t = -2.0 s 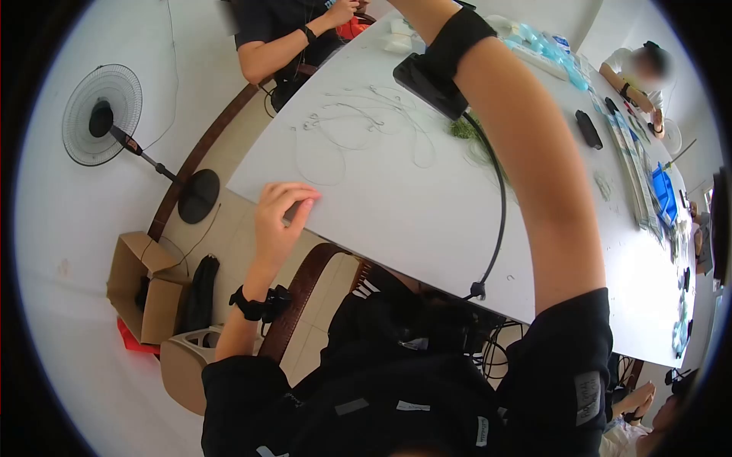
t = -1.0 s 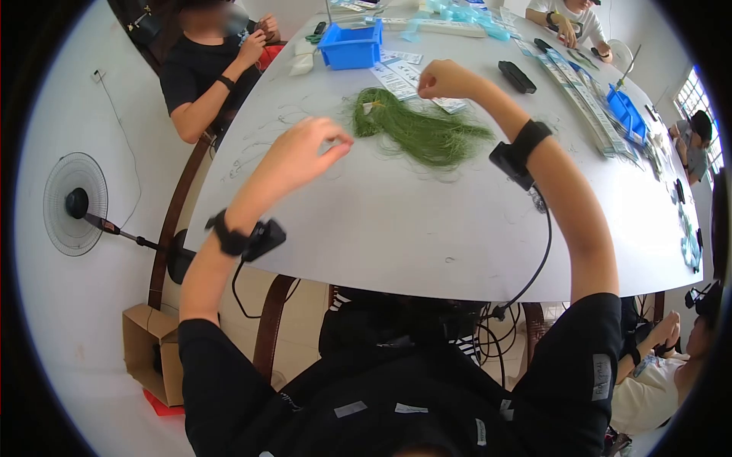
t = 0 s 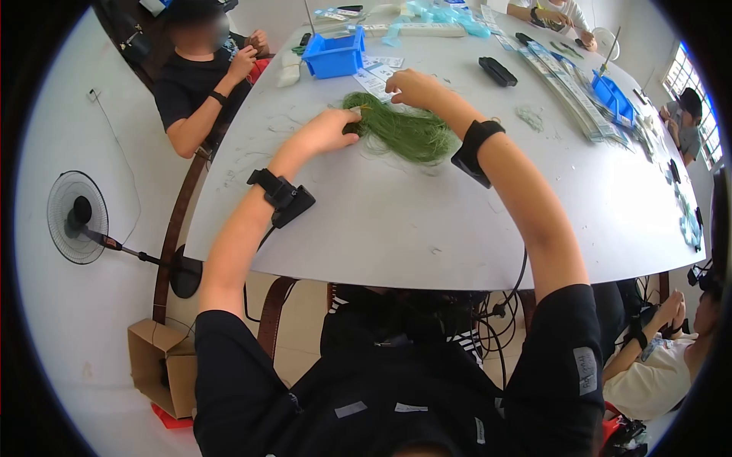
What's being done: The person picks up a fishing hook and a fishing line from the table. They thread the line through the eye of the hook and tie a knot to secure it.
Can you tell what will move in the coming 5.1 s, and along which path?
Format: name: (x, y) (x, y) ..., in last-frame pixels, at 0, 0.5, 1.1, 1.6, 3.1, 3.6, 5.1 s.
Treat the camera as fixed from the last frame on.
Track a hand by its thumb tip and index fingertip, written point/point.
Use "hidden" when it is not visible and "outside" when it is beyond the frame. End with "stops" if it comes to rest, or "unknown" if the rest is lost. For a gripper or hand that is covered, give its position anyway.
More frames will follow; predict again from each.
thin green fishing line strand: hidden hidden (520, 121) (552, 117) (475, 48) (487, 130) (470, 114)
small dark fishing hook: hidden hidden hidden hidden (446, 39) hidden (465, 54)
left hand: (355, 138)/(358, 117) (352, 136)/(360, 104) (474, 149)/(487, 142) (488, 170)/(493, 166) (445, 32)/(449, 43) (403, 61)/(411, 61) (455, 57)/(449, 57)
right hand: (394, 101)/(390, 93) outside (547, 50)/(544, 56) (581, 54)/(573, 58) (503, 50)/(500, 43) (518, 46)/(516, 41) (477, 56)/(479, 48)

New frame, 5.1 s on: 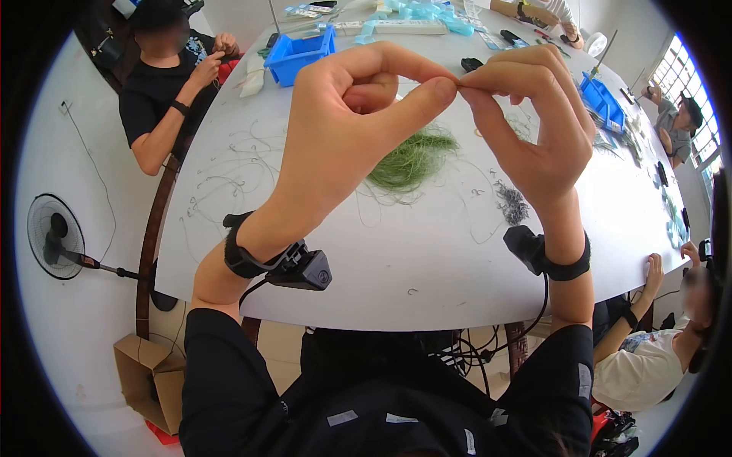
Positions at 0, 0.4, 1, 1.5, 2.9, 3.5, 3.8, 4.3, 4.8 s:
thin green fishing line strand: (460, 171) (462, 184) (459, 183) (383, 104) (456, 155) (452, 160) (450, 152) (457, 157) (428, 119)
small dark fishing hook: (459, 85) (461, 85) (456, 88) hidden (430, 138) (442, 152) (437, 145) (443, 151) (415, 110)
left hand: (446, 90)/(436, 86) (447, 74)/(444, 60) (445, 93)/(433, 83) (397, 38)/(398, 45) (413, 138)/(407, 124) (411, 149)/(412, 137) (413, 152)/(409, 138) (416, 154)/(417, 142) (395, 116)/(381, 100)
right hand: (474, 86)/(481, 78) (486, 84)/(492, 77) (476, 89)/(480, 77) (410, 123)/(378, 148) (514, 96)/(500, 54) (479, 144)/(489, 101) (478, 143)/(481, 115) (467, 141)/(471, 132) (432, 149)/(434, 141)

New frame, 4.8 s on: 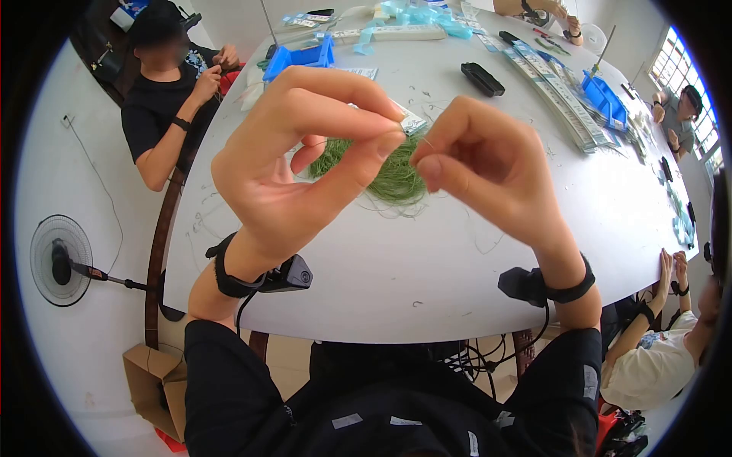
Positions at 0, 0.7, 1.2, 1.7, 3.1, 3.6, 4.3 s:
thin green fishing line strand: (421, 142) (459, 185) (419, 187) (452, 197) (417, 179) (456, 209) (458, 195)
small dark fishing hook: (406, 135) (441, 182) (423, 154) (431, 172) (421, 158) (444, 187) (444, 193)
left hand: (386, 141)/(370, 127) (407, 176)/(413, 170) (381, 149)/(393, 146) (396, 167)/(406, 163) (390, 152)/(402, 152) (408, 175)/(420, 184) (403, 178)/(417, 188)
right hand: (427, 171)/(429, 162) (458, 133)/(462, 123) (439, 208)/(444, 195) (423, 181)/(427, 174) (414, 189)/(419, 185) (434, 160)/(432, 156) (456, 160)/(458, 147)

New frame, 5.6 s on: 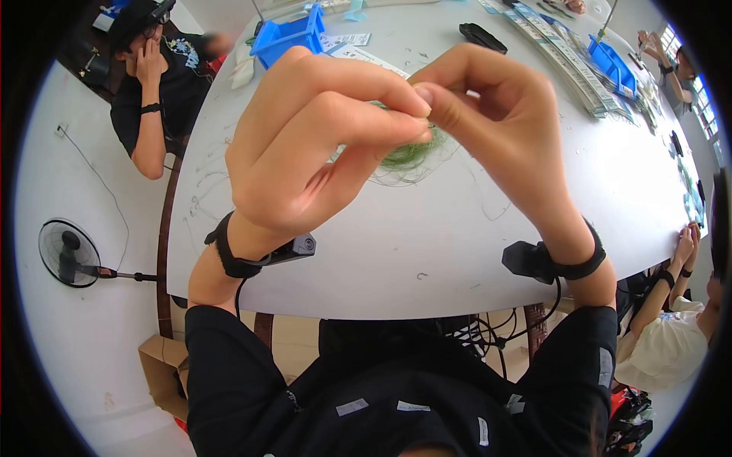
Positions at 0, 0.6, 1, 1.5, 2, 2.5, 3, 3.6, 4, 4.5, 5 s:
thin green fishing line strand: (448, 154) (449, 166) (439, 141) (438, 161) (441, 165) (448, 166) (453, 185) (465, 174) (460, 153) (458, 179) (453, 184)
small dark fishing hook: (431, 126) (431, 133) (423, 136) (434, 157) (438, 156) (433, 160) (437, 160) (455, 176) (443, 149) (443, 156) (441, 164)
left hand: (396, 116)/(399, 115) (400, 129)/(391, 122) (391, 127)/(381, 135) (402, 149)/(394, 162) (401, 153)/(392, 166) (407, 153)/(395, 164) (400, 157)/(392, 170) (395, 165)/(414, 174) (392, 144)/(395, 148) (404, 150)/(409, 152) (398, 159)/(407, 168)
right hand: (417, 99)/(414, 95) (402, 115)/(396, 114) (470, 139)/(448, 110) (451, 165)/(459, 153) (459, 152)/(458, 144) (479, 121)/(460, 142) (496, 220)/(488, 195) (474, 135)/(473, 112) (464, 108)/(473, 99) (468, 121)/(478, 130) (416, 123)/(428, 132)

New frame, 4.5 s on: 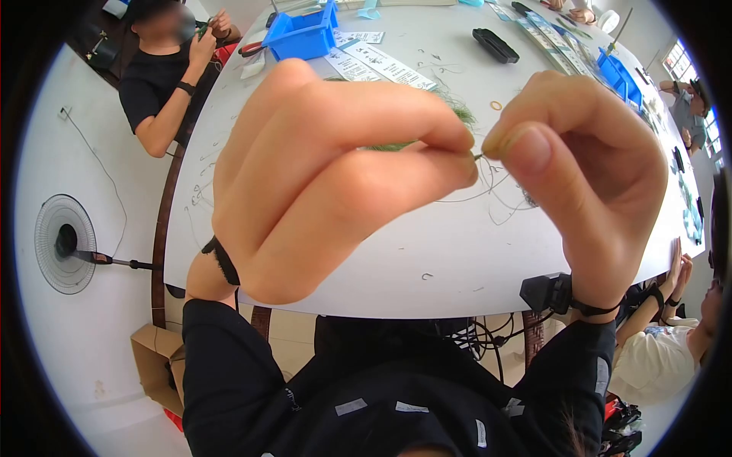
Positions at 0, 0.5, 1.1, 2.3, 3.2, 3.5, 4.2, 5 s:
thin green fishing line strand: (489, 181) (482, 185) (393, 120) (489, 214) (453, 128) (496, 141) (483, 130) (467, 117)
small dark fishing hook: (477, 158) (472, 166) (394, 73) hidden (454, 118) hidden hidden (454, 99)
left hand: (436, 149)/(453, 151) (427, 158)/(446, 167) (382, 83)/(362, 62) (457, 193)/(470, 187) (413, 101)/(433, 99) (350, 45)/(342, 22) outside (419, 105)/(410, 90)
right hand: (503, 127)/(508, 136) (454, 124)/(459, 134) (395, 170)/(398, 162) (513, 63)/(480, 22) (476, 122)/(454, 122) (556, 63)/(526, 58) (631, 60)/(626, 52) (474, 119)/(468, 99)

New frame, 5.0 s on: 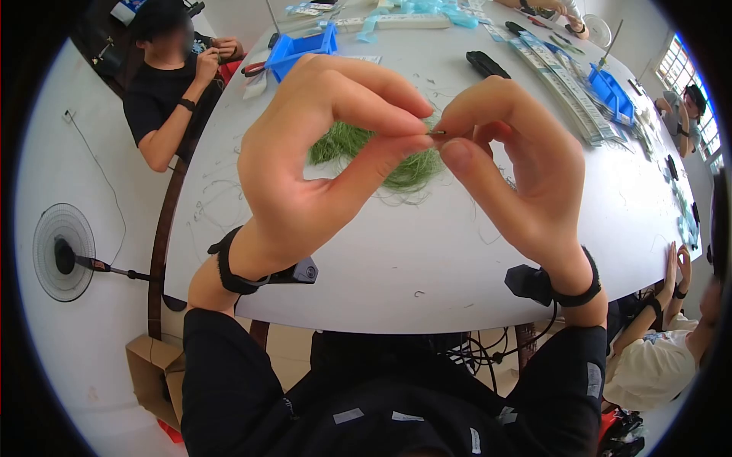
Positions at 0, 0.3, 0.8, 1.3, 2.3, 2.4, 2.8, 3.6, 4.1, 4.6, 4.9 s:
thin green fishing line strand: (448, 149) (455, 189) (475, 237) (496, 230) (538, 256) (534, 257) (520, 237) (442, 208) (448, 222) (462, 202) (459, 201)
small dark fishing hook: hidden hidden hidden hidden (471, 187) (477, 183) (482, 113) (459, 112) (466, 113) (472, 127) (471, 134)
left hand: (407, 138)/(398, 127) (406, 143)/(404, 136) (448, 212)/(440, 193) (458, 175)/(460, 183) (463, 187)/(470, 180) (471, 183)/(474, 175) (472, 97)/(475, 109) (436, 109)/(444, 119) (459, 111)/(476, 115) (456, 139)/(443, 125) (449, 142)/(441, 129)
right hand: (456, 150)/(450, 132) (458, 151)/(455, 133) (474, 206)/(476, 197) (582, 132)/(583, 130) (574, 165)/(577, 162) (567, 166)/(572, 163) (514, 128)/(520, 121) (483, 119)/(491, 104) (480, 114)/(493, 107) (494, 130)/(503, 118) (487, 135)/(498, 128)

